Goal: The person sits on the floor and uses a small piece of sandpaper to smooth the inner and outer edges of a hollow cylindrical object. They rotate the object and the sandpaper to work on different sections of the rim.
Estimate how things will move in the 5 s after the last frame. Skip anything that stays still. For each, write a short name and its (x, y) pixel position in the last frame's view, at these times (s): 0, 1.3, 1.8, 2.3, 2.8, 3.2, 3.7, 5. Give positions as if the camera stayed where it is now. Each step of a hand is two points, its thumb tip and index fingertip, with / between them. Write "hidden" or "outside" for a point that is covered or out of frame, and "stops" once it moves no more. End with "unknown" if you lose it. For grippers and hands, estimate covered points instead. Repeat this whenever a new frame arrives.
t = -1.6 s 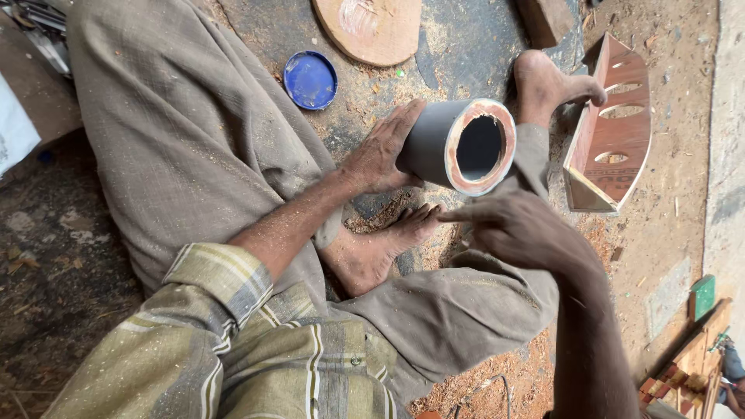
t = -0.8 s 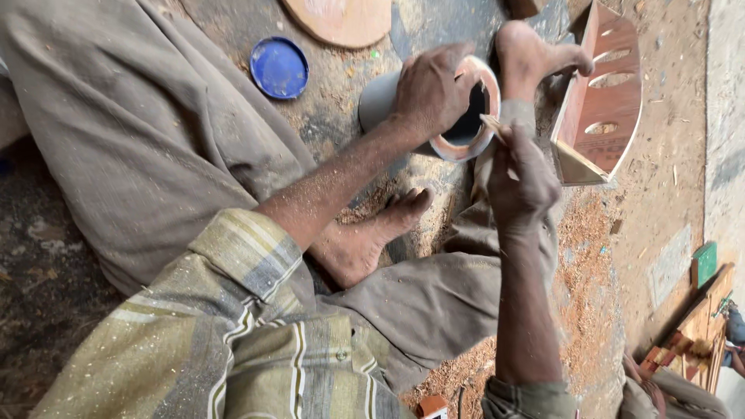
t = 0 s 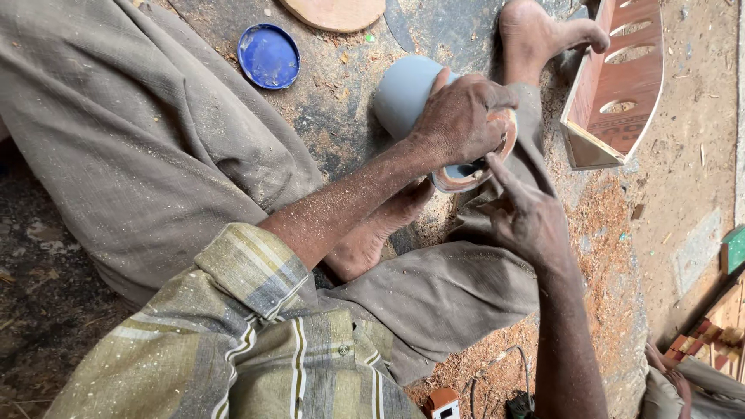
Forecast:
small piece of sandpaper: (491, 205) hidden hidden hidden (459, 226) (461, 220) (463, 212) (457, 237)
left hand: (495, 126)/(509, 104) (497, 135)/(511, 129) (493, 132)/(511, 126) (494, 132)/(510, 123) (491, 135)/(511, 128) (486, 138)/(509, 135) (487, 141)/(516, 141) (483, 140)/(504, 138)
right hand: (490, 210)/(489, 152) (517, 186)/(502, 156) (478, 217)/(462, 170) (490, 221)/(492, 165) (478, 223)/(477, 172) (492, 219)/(473, 189) (484, 208)/(471, 180) (469, 235)/(501, 180)

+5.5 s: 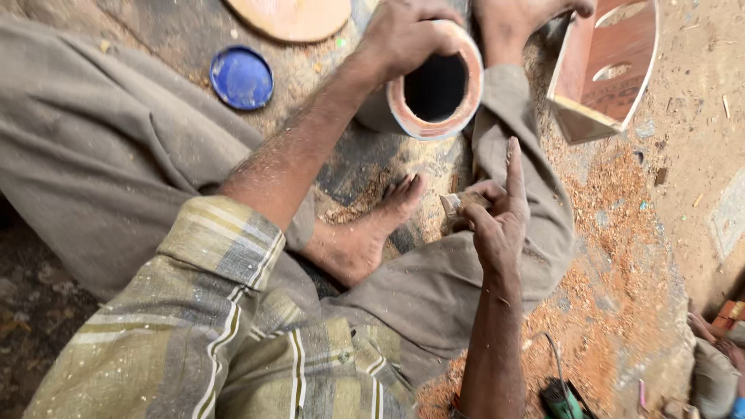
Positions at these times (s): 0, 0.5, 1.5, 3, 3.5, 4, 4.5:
gray hollow cylinder with wooden end rings: (424, 80) (429, 79) (426, 86) (439, 88) (434, 87) (438, 82) (433, 80)
small piece of sandpaper: (452, 206) (450, 175) hidden (420, 131) (407, 94) (488, 4) (457, 7)
left hand: (454, 49)/(464, 27) (461, 40)/(469, 14) (414, 139)/(379, 44) (404, 135)/(387, 50) (401, 134)/(385, 42) stops
right hand: (467, 202)/(521, 145) (453, 174)/(486, 119) (419, 55)/(414, 54) (441, 142)/(435, 138) (439, 106)/(426, 91) (503, 10)/(497, 7) (470, 13)/(468, 4)

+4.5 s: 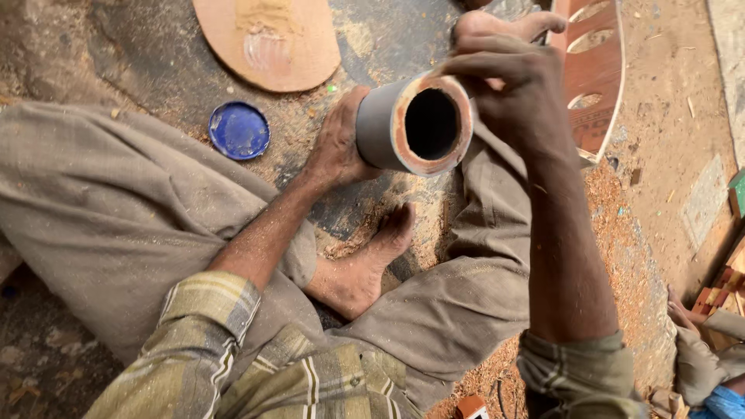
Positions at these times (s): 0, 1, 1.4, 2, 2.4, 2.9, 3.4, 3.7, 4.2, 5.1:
gray hollow cylinder with wooden end rings: (413, 125) (412, 124) (421, 128) (423, 108) (441, 99) (437, 103) (431, 102) (432, 100) (431, 110) (418, 119)
small piece of sandpaper: (435, 71) (473, 135) (458, 164) (436, 206) (479, 155) (427, 207) (521, 112) (512, 106) (485, 65) hidden
left hand: (386, 169)/(367, 91) (386, 164)/(370, 95) (392, 171)/(376, 90) (380, 157)/(378, 77) (394, 170)/(378, 86) (419, 169)/(394, 69) (406, 158)/(397, 58) (397, 155)/(407, 56) (395, 160)/(414, 64) (392, 161)/(420, 62)
right hand: (448, 76)/(445, 69) (492, 146)/(490, 136) (470, 184)/(465, 177) (462, 216)/(461, 203) (493, 150)/(486, 142) (452, 212)/(440, 198) (530, 127)/(533, 110) (526, 112)/(523, 100) (504, 70)/(493, 64) (540, 102)/(475, 83)

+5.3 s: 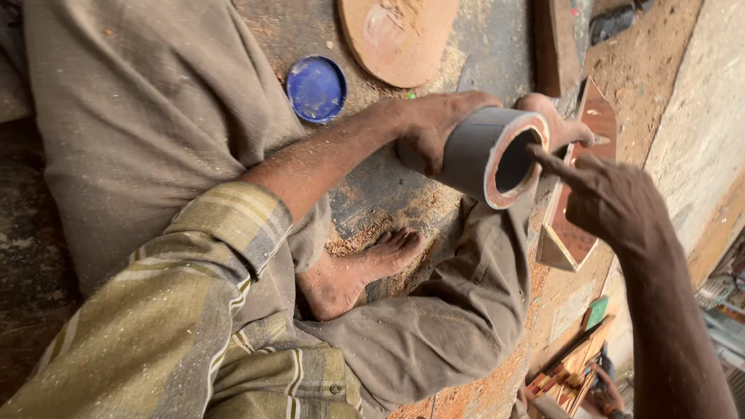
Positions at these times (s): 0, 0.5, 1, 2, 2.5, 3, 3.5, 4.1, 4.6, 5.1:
gray hollow cylinder with wooden end rings: (480, 152) (476, 146) (474, 123) (478, 115) (495, 118) (495, 114) (495, 114) (493, 112) (487, 138) (482, 133)
small piece of sandpaper: hidden (537, 223) (529, 206) (538, 204) (543, 202) (424, 18) (429, 111) (566, 127) (534, 179) (506, 225)
left hand: (431, 180)/(497, 100) (444, 200)/(494, 94) (451, 165)/(518, 56) (507, 188)/(540, 75) (515, 182)/(542, 75) outside (381, 5)/outside (530, 124)/(527, 47) (522, 129)/(537, 110) (526, 132)/(580, 122)
right hand: (584, 179)/(532, 148) (551, 232)/(559, 176) (541, 216)/(583, 161) (593, 182)/(547, 135) (558, 204)/(559, 150) (434, 31)/(433, 19) (446, 140)/(447, 123) (565, 147)/(564, 138) (596, 176)/(556, 130) (518, 221)/(514, 174)

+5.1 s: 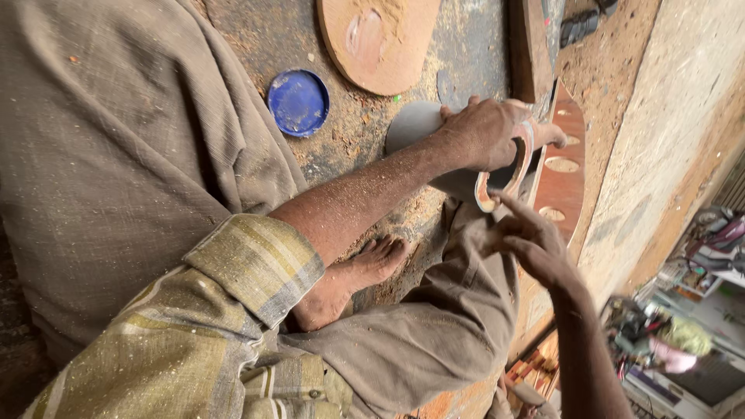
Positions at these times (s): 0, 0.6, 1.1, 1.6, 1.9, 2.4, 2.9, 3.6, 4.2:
gray hollow cylinder with wooden end rings: (463, 152) (458, 163) (457, 158) (463, 158) (492, 191) (481, 202) (512, 187) (499, 184) (491, 183)
small piece of sandpaper: (491, 242) hidden hidden (443, 239) (468, 295) (445, 334) (456, 332) (475, 269) hidden
left hand: (506, 151)/(557, 141) (507, 164)/(525, 147) (497, 152)/(533, 143) (504, 142)/(518, 128) (514, 179)/(496, 129) (465, 208)/(490, 161) (524, 169)/(491, 106) (494, 171)/(477, 125) (496, 171)/(461, 117)
right hand: (502, 238)/(496, 191) (550, 234)/(523, 198) (519, 215)/(504, 186) (468, 249)/(471, 184) (487, 317)/(503, 257) (459, 355)/(470, 305) (471, 345)/(489, 299) (487, 263)/(496, 209) (439, 260)/(491, 218)

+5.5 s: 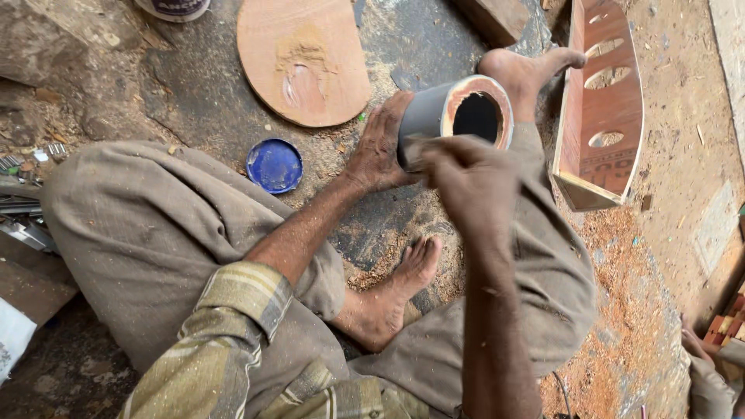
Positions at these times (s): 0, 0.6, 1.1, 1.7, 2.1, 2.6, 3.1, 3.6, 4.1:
gray hollow cylinder with wooden end rings: (456, 122) (452, 125) (453, 134) (452, 124) (449, 123) (462, 106) (475, 175) (429, 195) (392, 204)
small piece of sandpaper: (417, 154) (473, 104) (478, 85) (528, 131) (479, 212) (472, 249) (509, 249) (497, 250) (494, 221)
left hand: (431, 169)/(407, 92) (429, 178)/(408, 96) (422, 170)/(408, 91) (418, 171)/(406, 91) (416, 170)/(405, 88) (435, 166)/(428, 62) (439, 144)/(463, 140) (402, 186)/(400, 159) (354, 176)/(373, 182)
right hand: (449, 142)/(439, 135) (475, 113)/(465, 107) (493, 88)/(494, 77) (535, 149)/(534, 137) (490, 217)/(490, 201) (483, 251)/(481, 239) (518, 262)/(515, 244) (511, 265)/(507, 243) (504, 241)/(501, 219)

